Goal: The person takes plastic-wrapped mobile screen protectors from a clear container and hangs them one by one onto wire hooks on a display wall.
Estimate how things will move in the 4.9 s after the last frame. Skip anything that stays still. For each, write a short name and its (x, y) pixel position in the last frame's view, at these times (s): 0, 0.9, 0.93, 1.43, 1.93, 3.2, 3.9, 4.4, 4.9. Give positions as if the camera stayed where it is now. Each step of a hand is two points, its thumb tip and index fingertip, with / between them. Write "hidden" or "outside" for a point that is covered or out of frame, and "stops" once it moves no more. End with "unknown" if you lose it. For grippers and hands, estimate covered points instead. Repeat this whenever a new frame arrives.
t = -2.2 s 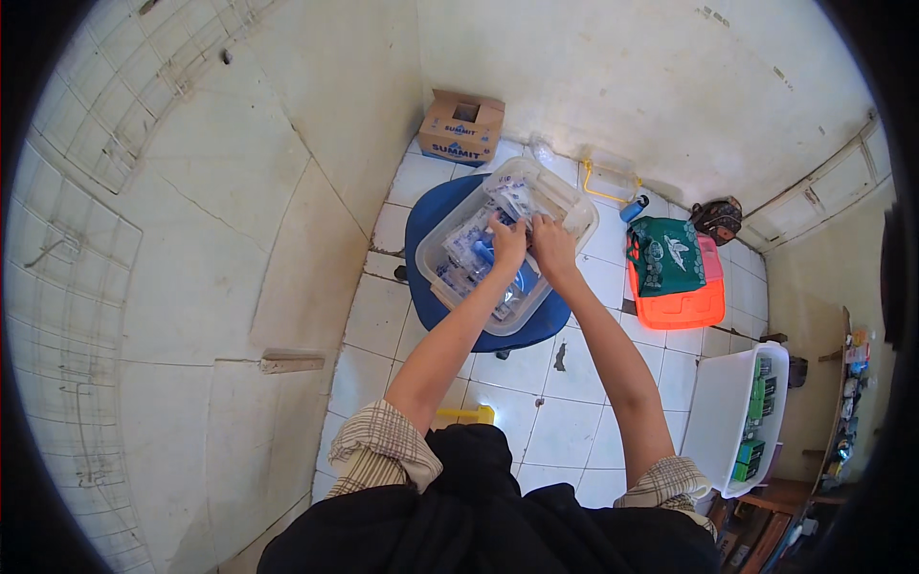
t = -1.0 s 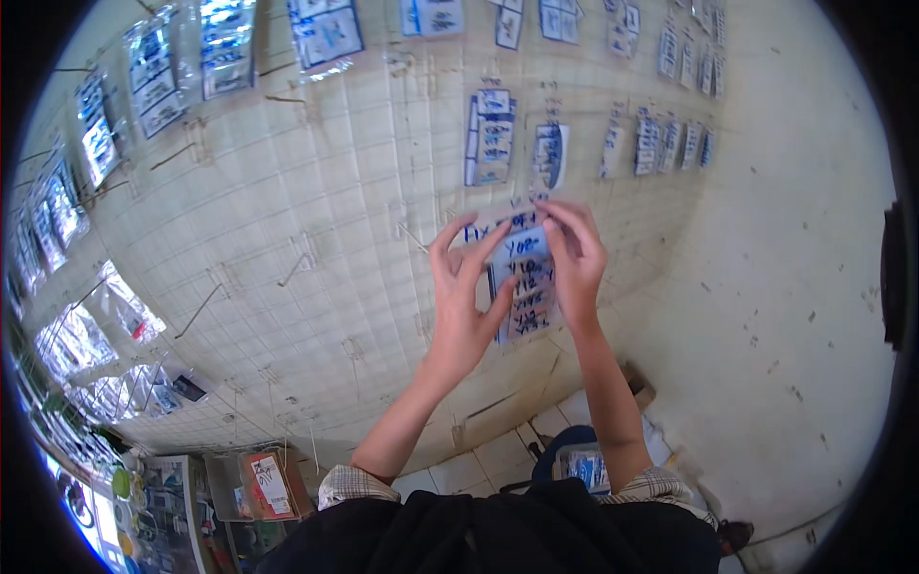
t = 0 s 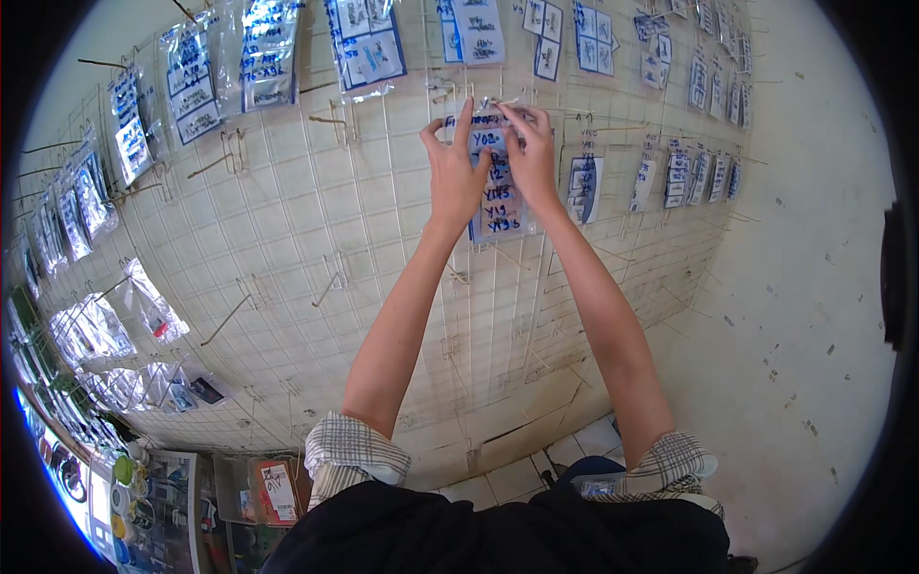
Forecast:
clear packet with pale blue card and Y-model list: (492, 172) (481, 169) (480, 169) (461, 161) (472, 162) stops
clear Vivo packet with dark contents: hidden hidden hidden hidden hidden (617, 488) (614, 464) (618, 417) (501, 306)
left hand: (487, 152)/(469, 101) (456, 130)/(459, 104) (454, 130)/(456, 105) (456, 153)/(446, 109) (579, 360)/(583, 339) (613, 498)/(614, 487) (607, 467)/(606, 464) (604, 416)/(590, 378) (487, 305)/(461, 233)
right hand: (510, 131)/(501, 104) (511, 134)/(505, 104) (509, 134)/(502, 104) (491, 143)/(483, 107) (629, 330)/(620, 311) (612, 501)/(620, 498) (605, 478)/(612, 475) (634, 399)/(641, 385) (528, 234)/(519, 213)

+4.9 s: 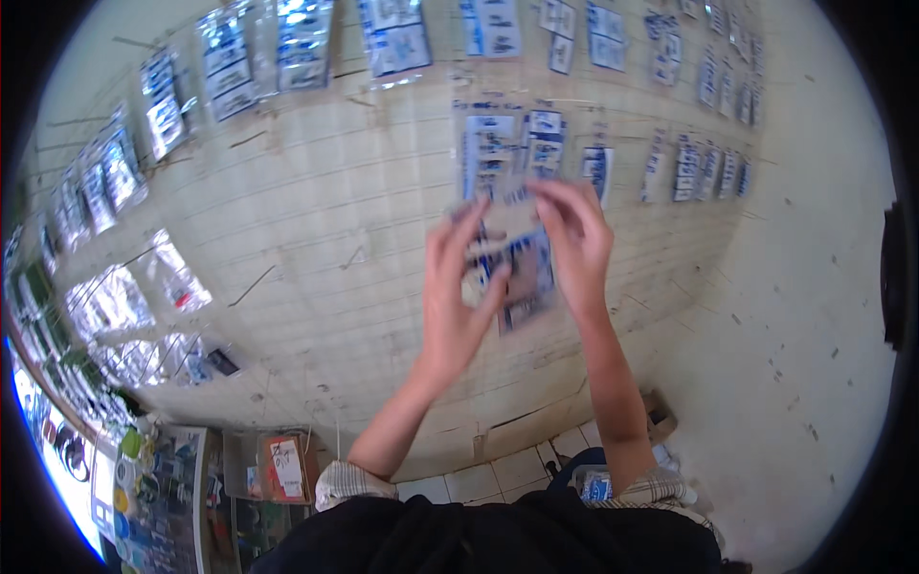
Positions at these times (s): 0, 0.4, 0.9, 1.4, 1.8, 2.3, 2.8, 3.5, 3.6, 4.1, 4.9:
clear Vivo packet with dark contents: (514, 264) (380, 173) (387, 173) (387, 170) (382, 160) stops
clear Vivo packet with blue-bordered white cards: hidden hidden hidden hidden hidden (642, 469) (615, 485) (612, 479) (610, 464) (614, 374) (271, 244)
left hand: (501, 271)/(479, 201) (361, 163)/(329, 103) (369, 164)/(340, 110) (371, 165)/(355, 118) (533, 307)/(537, 290) (638, 453)/(642, 452) (609, 489)/(613, 482) (611, 476)/(609, 475) (609, 467)/(608, 465) (598, 377)/(598, 357) (263, 241)/(233, 193)
right hand: (539, 207)/(531, 188) (389, 108)/(369, 90) (397, 114)/(377, 96) (404, 136)/(383, 111) (585, 260)/(578, 238) (682, 470)/(682, 463) (607, 500)/(618, 496) (607, 496)/(610, 492) (603, 486)/(609, 480) (632, 359)/(647, 339) (295, 193)/(270, 166)

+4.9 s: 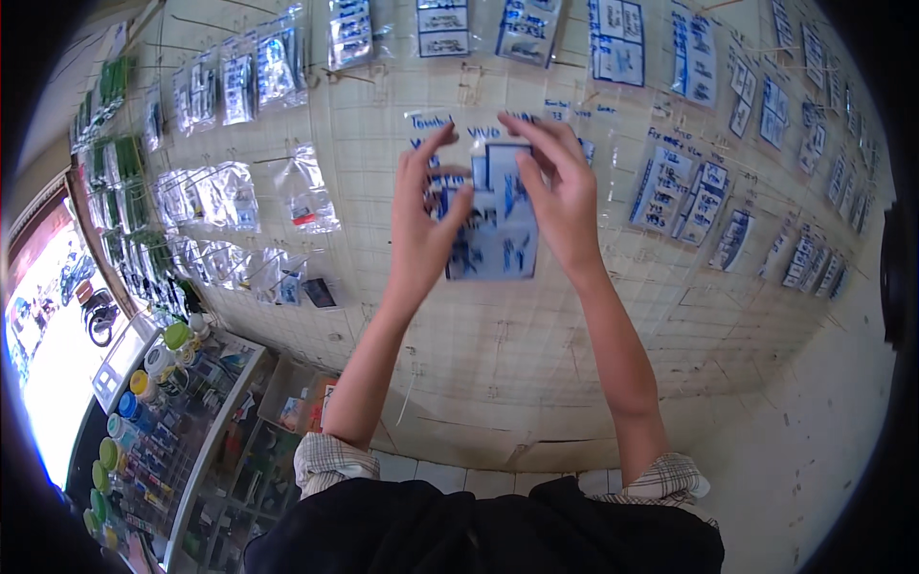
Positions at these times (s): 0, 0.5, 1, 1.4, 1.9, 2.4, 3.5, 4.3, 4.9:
clear Vivo packet with blue-bordered white cards: (485, 198) (469, 156) (467, 156) (469, 143) (465, 132) stops
clear Oppo packet with blue-bordered cards: hidden hidden hidden hidden hidden (634, 526) (622, 518) (650, 403) (351, 230)
left hand: (469, 192)/(454, 132) (448, 145)/(446, 88) (451, 141)/(453, 88) (464, 139)/(461, 92) (579, 410)/(590, 398) (557, 527)/(562, 525) (607, 528)/(616, 524) (648, 382)/(640, 330) (337, 182)/(324, 144)
right hand: (526, 159)/(512, 122) (497, 118)/(481, 84) (495, 116)/(479, 85) (497, 121)/(476, 84) (661, 411)/(659, 391) outside (615, 536)/(623, 534) (670, 411)/(679, 387) (384, 158)/(386, 126)

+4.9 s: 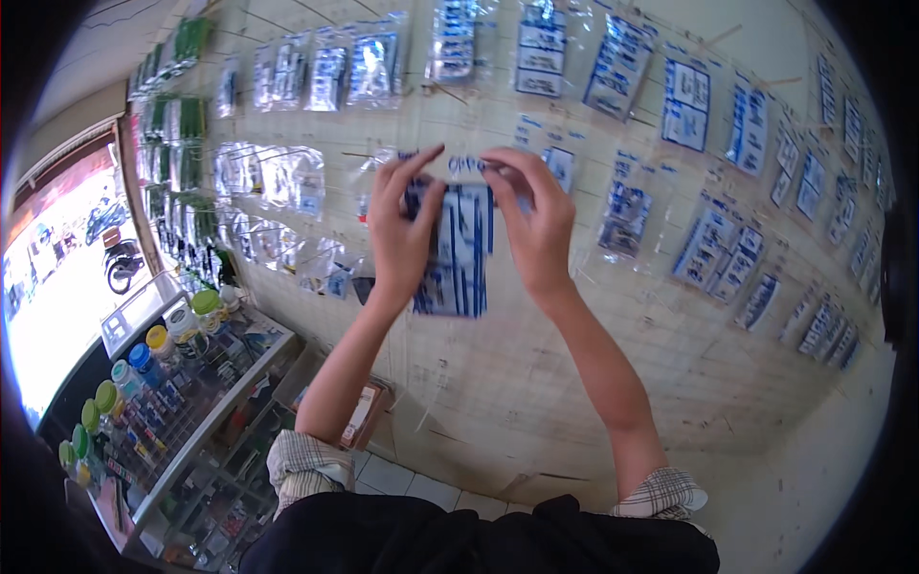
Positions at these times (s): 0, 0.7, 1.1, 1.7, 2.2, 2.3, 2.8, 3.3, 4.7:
clear Oppo packet with blue-bordered cards: (454, 237) (434, 146) (438, 147) (460, 159) stops
left hand: (443, 190)/(440, 153) (427, 105)/(421, 79) (433, 106)/(427, 78) (468, 149)/(463, 112) (456, 168)/(446, 139) (449, 198)/(446, 175) (614, 472)/(622, 473) (531, 564)/(532, 565) (603, 559)/(615, 547)
right hand: (497, 180)/(504, 152) (459, 92)/(453, 79) (462, 94)/(455, 79) (486, 143)/(480, 111) (497, 190)/(492, 153) (535, 236)/(526, 201) (701, 549)/(703, 541) outside (610, 563)/(616, 560)

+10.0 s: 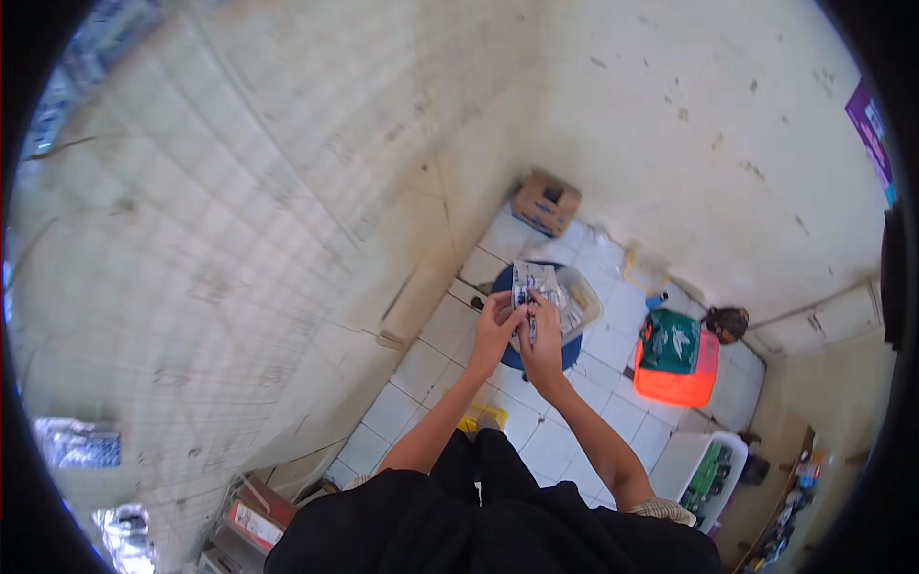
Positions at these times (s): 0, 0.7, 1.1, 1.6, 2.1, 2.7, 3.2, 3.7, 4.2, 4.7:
packet with long blue Note-model list: (533, 297) (185, 495) hidden (75, 460) (94, 377) stops
shiny clear packet with white cards: hidden hidden hidden hidden hidden hidden (545, 310) (545, 310) (543, 303) (530, 324)
left hand: (521, 307)/(515, 294) (128, 470)/(116, 457) unknown
right hand: (522, 320)/(526, 308) (132, 448)/(124, 420) unknown

